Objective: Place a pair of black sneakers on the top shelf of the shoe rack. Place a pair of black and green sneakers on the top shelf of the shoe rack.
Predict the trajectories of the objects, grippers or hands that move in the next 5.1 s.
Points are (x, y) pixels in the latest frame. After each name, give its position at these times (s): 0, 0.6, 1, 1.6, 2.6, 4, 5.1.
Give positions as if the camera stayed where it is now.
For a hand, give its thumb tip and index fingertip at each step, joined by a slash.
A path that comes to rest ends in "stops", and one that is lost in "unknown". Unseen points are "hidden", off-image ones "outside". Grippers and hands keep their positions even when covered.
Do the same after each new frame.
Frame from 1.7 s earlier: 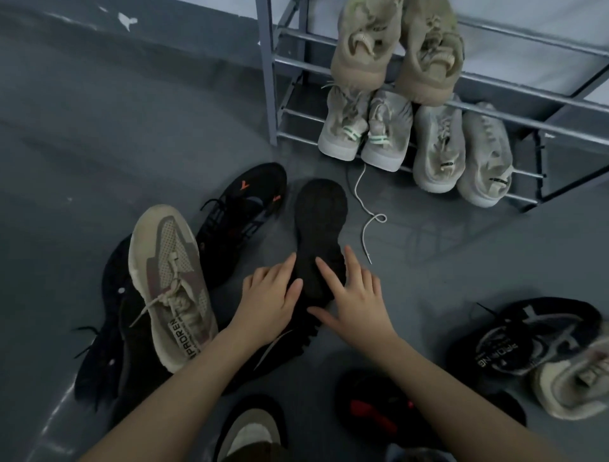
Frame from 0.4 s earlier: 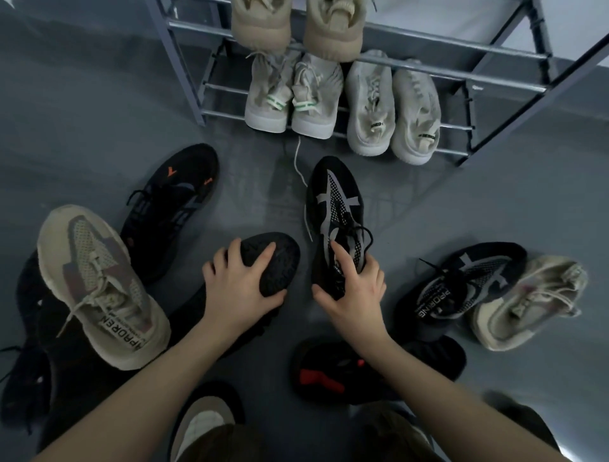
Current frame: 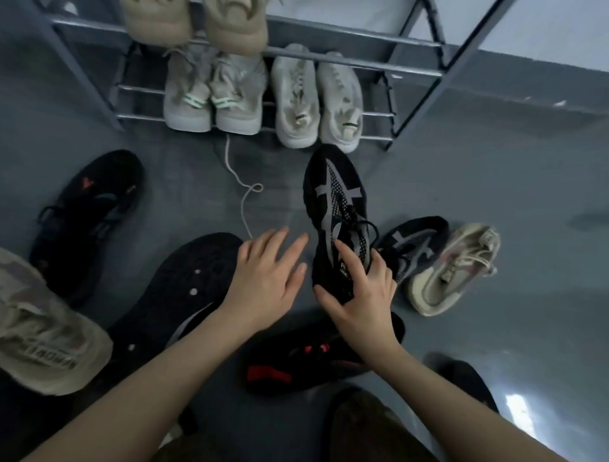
black sneaker with gray stripes: (337, 219) (450, 255) (408, 235) (326, 226) (429, 42) (367, 5) (365, 24)
black sneaker with gray stripes: (409, 248) (393, 257) (351, 232) (270, 222) (310, 34) outside (303, 19)
left hand: (301, 263)/(299, 237) (399, 300)/(397, 248) (353, 277)/(339, 226) (289, 288)/(269, 229) (348, 135)/(317, 37) (337, 48)/outside (199, 249)/(188, 224)
right hand: (314, 283)/(335, 236) (413, 301)/(436, 271) (375, 286)/(397, 251) (305, 283)/(324, 239) (383, 140)/(415, 76) (347, 43)/(357, 18) (239, 233)/(238, 207)

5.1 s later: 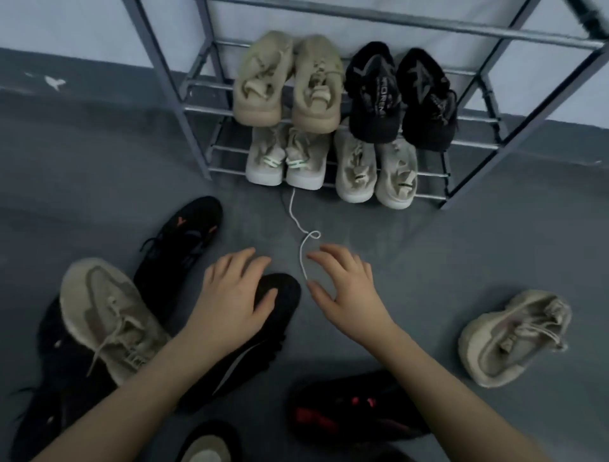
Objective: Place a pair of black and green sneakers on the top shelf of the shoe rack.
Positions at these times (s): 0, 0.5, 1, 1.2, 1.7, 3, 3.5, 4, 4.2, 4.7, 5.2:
black and green sneaker: (247, 341) (246, 329) (292, 317) (293, 317) (267, 286) (442, 359) (408, 311) (275, 267) (228, 284) (197, 244) (197, 244)
beige mesh sneaker: (112, 319) (112, 319) (112, 319) (112, 319) (112, 319) (112, 319) (112, 319) (112, 319) (112, 319) (104, 332) (114, 286)
black and red sneaker: (84, 391) (84, 391) (84, 391) (84, 391) (84, 391) (84, 391) (84, 391) (84, 391) (84, 391) (93, 416) (85, 369)
left hand: (274, 291)/(264, 266) (251, 362)/(240, 311) (293, 314)/(292, 278) (287, 311)/(286, 283) (273, 351)/(245, 286) (434, 435)/(435, 371) (409, 401)/(398, 320) (289, 359)/(244, 285) (232, 376)/(177, 306) (100, 383)/(46, 359) (83, 380)/(49, 345)
right hand: (308, 280)/(307, 256) (280, 350)/(270, 309) (308, 283)/(302, 271) (309, 294)/(306, 268) (296, 321)/(287, 291) (482, 440)/(497, 408) (407, 348)/(426, 308) (258, 299)/(273, 247) (190, 322)/(217, 258) (128, 374)/(134, 318) (121, 369)/(122, 306)

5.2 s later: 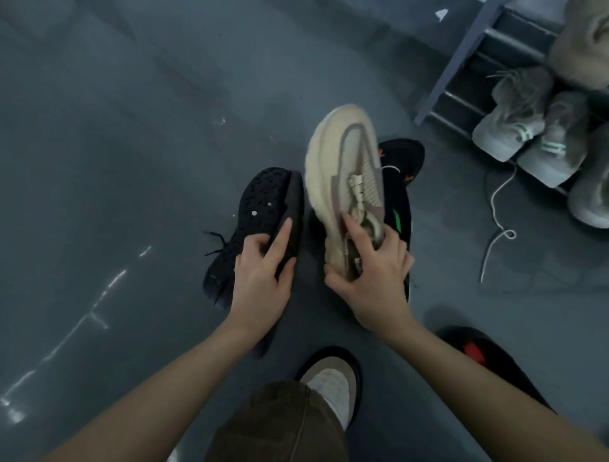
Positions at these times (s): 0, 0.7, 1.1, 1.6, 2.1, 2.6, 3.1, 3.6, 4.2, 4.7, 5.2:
black and green sneaker: (398, 224) (398, 224) (398, 224) (398, 224) (398, 224) (398, 224) (398, 224) (398, 224) (427, 247) (594, 282) outside
black and green sneaker: (252, 224) (252, 224) (252, 224) (277, 218) (462, 214) (533, 264) (485, 248) (481, 248) (493, 257) (589, 316) outside
beige mesh sneaker: (346, 191) (450, 248) stops
black and red sneaker: (285, 248) (359, 245) (346, 259) (345, 264) (319, 261) (319, 261) (347, 242) (312, 213) (303, 225) stops
left hand: (292, 257)/(284, 215) (373, 303)/(355, 238) (298, 252)/(278, 220) (297, 245)/(273, 205) (440, 273)/(428, 206) (484, 277)/(491, 240) (381, 267)/(373, 222) (342, 239)/(331, 188) (418, 322)/(399, 243) (483, 350)/(492, 270) outside
right hand: (326, 266)/(346, 212) (397, 285)/(404, 250) (341, 272)/(344, 238) (352, 255)/(363, 220) (462, 250)/(483, 205) (502, 273)/(539, 243) (403, 274)/(455, 238) (411, 289)/(449, 245) (422, 309)/(475, 267) (495, 356)/(537, 318) outside

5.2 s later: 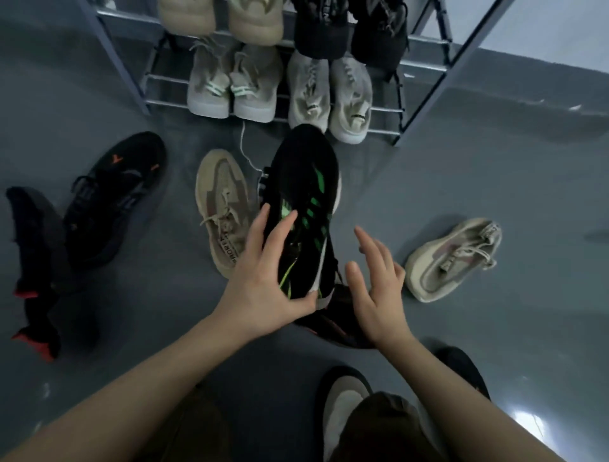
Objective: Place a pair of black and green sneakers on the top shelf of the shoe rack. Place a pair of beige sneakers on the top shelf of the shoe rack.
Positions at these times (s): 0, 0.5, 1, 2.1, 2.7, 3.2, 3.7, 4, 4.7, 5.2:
black and green sneaker: (301, 211) (369, 246) (367, 242) (373, 158) outside outside outside outside outside hidden
black and green sneaker: (265, 189) (265, 189) (311, 231) (253, 143) outside outside outside outside outside hidden
left hand: (320, 294)/(301, 211) (372, 297)/(360, 223) (319, 302)/(312, 236) (312, 263)/(289, 159) outside outside outside outside (164, 110)/(154, 72) (259, 253)/(220, 202)
right hand: (351, 260)/(355, 228) (375, 258)/(382, 242) (344, 290)/(371, 251) (330, 253)/(365, 179) outside outside outside outside (200, 88)/(213, 69) (239, 224)/(242, 202)

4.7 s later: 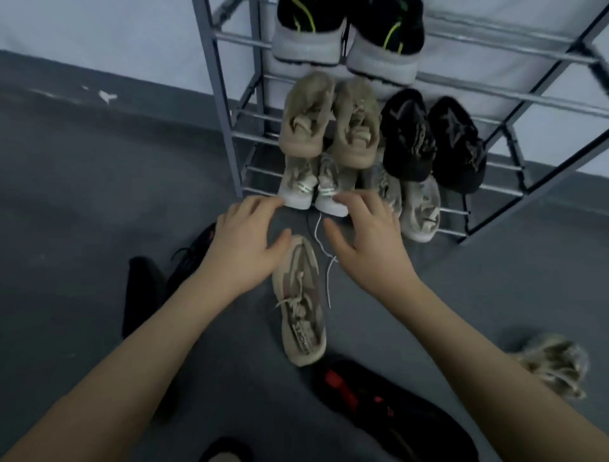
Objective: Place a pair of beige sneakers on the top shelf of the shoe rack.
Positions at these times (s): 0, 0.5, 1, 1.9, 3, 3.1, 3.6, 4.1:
beige mesh sneaker: (299, 300) (298, 289) (310, 283) (445, 322) (396, 302) (382, 298) (366, 299) (361, 301)
beige mesh sneaker: (552, 365) (552, 365) (552, 365) (552, 365) (507, 359) (480, 344) (448, 339) (443, 333)
left hand: (290, 228)/(285, 196) (333, 346)/(299, 288) (332, 344)/(311, 280) (460, 391)/(461, 321) (432, 370)/(416, 312) (418, 364)/(401, 309) (402, 360)/(383, 309) (396, 356)/(385, 301)
right hand: (327, 220)/(333, 199) (313, 312)/(317, 288) (334, 301)/(326, 285) (482, 359)/(480, 339) (458, 328)/(488, 322) (436, 306)/(467, 309) (430, 356)/(448, 315) (422, 354)/(442, 324)

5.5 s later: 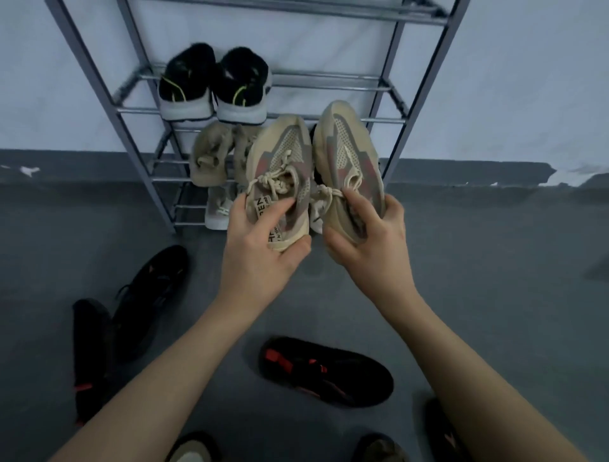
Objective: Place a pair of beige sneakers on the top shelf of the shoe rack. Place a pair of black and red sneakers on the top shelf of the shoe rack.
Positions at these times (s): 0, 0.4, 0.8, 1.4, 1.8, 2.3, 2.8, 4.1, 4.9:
beige mesh sneaker: (280, 181) (289, 62) (299, 56) (297, 75) (299, 67) (300, 66) (297, 92) hidden hidden
beige mesh sneaker: (348, 171) (354, 73) (346, 57) (342, 71) (341, 71) (344, 68) (338, 94) hidden hidden
black and red sneaker: (326, 371) (326, 371) (326, 371) (326, 371) (326, 371) (326, 371) (326, 371) (280, 314) (246, 321)
left hand: (307, 237)/(291, 199) (318, 115)/(305, 84) (319, 85)/(310, 71) (317, 119)/(304, 98) (317, 100)/(310, 94) (306, 99)/(298, 91) (280, 208)/(276, 201) (270, 350)/(242, 312) (195, 332)/(183, 314)
right hand: (328, 228)/(344, 186) (336, 124)/(353, 92) (331, 84)/(347, 63) (329, 102)/(339, 82) (327, 98)/(334, 86) (329, 105)/(337, 78) (315, 196)/(312, 188) (280, 345)/(275, 313) (210, 348)/(240, 305)

